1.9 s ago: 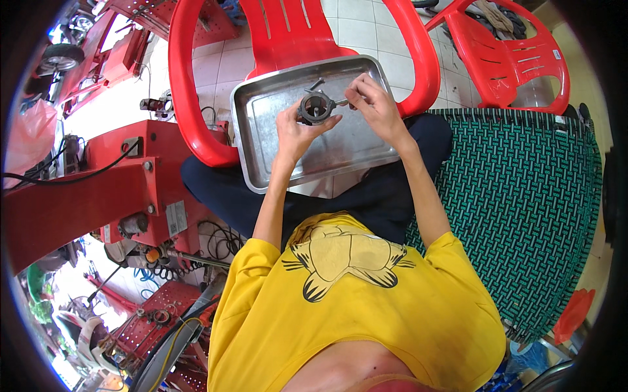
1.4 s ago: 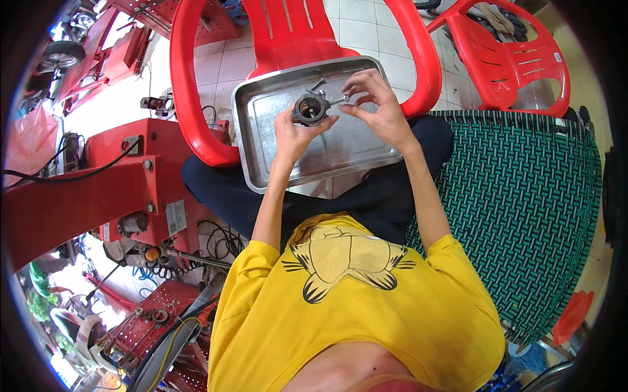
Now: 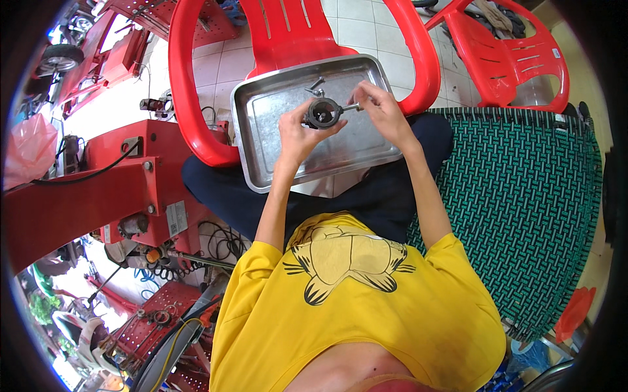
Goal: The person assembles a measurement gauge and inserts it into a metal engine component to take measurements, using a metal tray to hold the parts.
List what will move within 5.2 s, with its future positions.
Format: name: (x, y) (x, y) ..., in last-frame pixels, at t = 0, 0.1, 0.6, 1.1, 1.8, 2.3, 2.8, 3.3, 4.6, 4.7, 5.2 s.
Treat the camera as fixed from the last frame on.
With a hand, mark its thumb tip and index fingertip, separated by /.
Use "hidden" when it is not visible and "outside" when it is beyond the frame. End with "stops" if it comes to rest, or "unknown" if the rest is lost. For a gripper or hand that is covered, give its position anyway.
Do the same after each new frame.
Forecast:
cylindrical metal engine component: (323, 113) (325, 115) (312, 104) (310, 112) (325, 119) (326, 112) (322, 116) (318, 116) (329, 117) (330, 116) (329, 111)
steel bolt: (351, 108) (353, 110) (341, 95) (338, 101) (358, 109) (359, 104) (356, 108) (351, 107) (364, 110) stops
right hand: (348, 93)/(350, 97) (349, 94)/(352, 103) (351, 93)/(351, 89) (341, 101)/(342, 93) (337, 97)/(347, 90) (343, 100)/(350, 82) (340, 104)/(345, 86) (340, 110)/(344, 93) (340, 97)/(344, 89) (342, 95)/(347, 86) (346, 103)/(348, 89)

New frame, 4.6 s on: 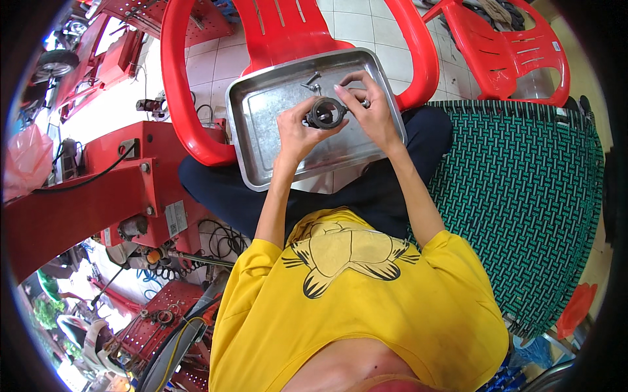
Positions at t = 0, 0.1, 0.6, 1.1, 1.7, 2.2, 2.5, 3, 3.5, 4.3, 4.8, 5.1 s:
cylindrical metal engine component: (326, 113) (327, 111) (325, 107) (311, 111) (310, 113) (309, 118) (316, 116) (310, 118) (308, 114) (296, 117) stops
steel bolt: (361, 105) (362, 103) (362, 100) (347, 100) (341, 99) (337, 103) (346, 106) (358, 119) (359, 119) hidden hidden (364, 88)
left hand: (342, 121)/(326, 105) (344, 120)/(326, 105) (344, 116)/(326, 103) (334, 119)/(318, 107) (332, 120)/(318, 108) (332, 125)/(316, 108) (336, 124)/(320, 107) (334, 125)/(320, 110) (333, 121)/(319, 110) (319, 117)/(308, 103) (304, 109)/(312, 98) (316, 124)/(313, 106)
right hand: (336, 92)/(340, 83) (338, 90)/(343, 81) (342, 98)/(344, 84) (334, 99)/(336, 88) (330, 107)/(332, 86) (329, 111)/(332, 108) (339, 113)/(343, 105) (347, 122)/(348, 111) (350, 124)/(352, 115) (347, 125)/(349, 114) (348, 128)/(347, 123) (349, 124)/(349, 118)

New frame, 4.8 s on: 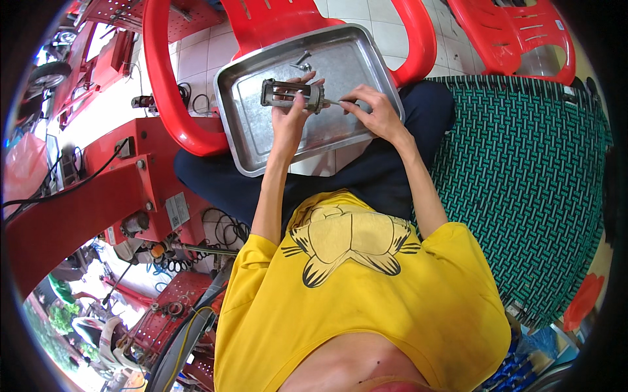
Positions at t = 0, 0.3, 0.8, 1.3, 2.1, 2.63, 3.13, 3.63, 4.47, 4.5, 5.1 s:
thin gauge rod with dark handle: (353, 105) (353, 100) (352, 103) (353, 104) (353, 101) (355, 98) (347, 85) (345, 87) stops
left hand: (295, 90)/(303, 79) (310, 105)/(305, 87) (312, 110)/(301, 84) (307, 106)/(309, 103) (294, 104)/(295, 118) (286, 117)/(284, 91) (277, 103)/(273, 90) (288, 111)/(278, 88) stops
right hand: (343, 107)/(342, 102) (344, 103)/(344, 96) (342, 106)/(343, 101) (343, 107)/(347, 101) (344, 101)/(348, 97) (346, 100)/(349, 95) (338, 87)/(340, 80) (331, 90)/(333, 83) (332, 88)/(331, 79) stops

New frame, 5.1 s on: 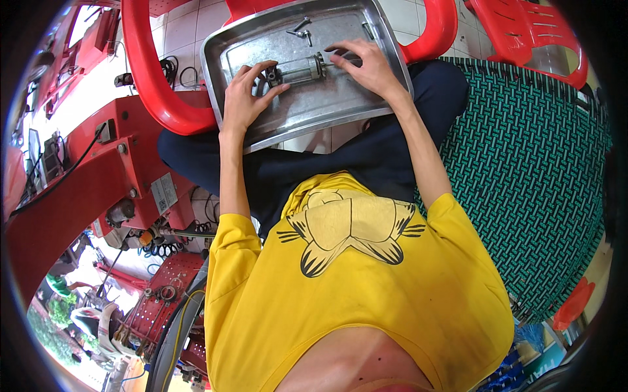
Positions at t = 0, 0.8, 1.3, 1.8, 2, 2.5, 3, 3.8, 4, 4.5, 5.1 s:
right hand: (332, 61)/(333, 49) (331, 65)/(338, 53) (333, 61)/(341, 54) (332, 66)/(339, 54) (334, 64)/(340, 55) (334, 64)/(339, 57) stops

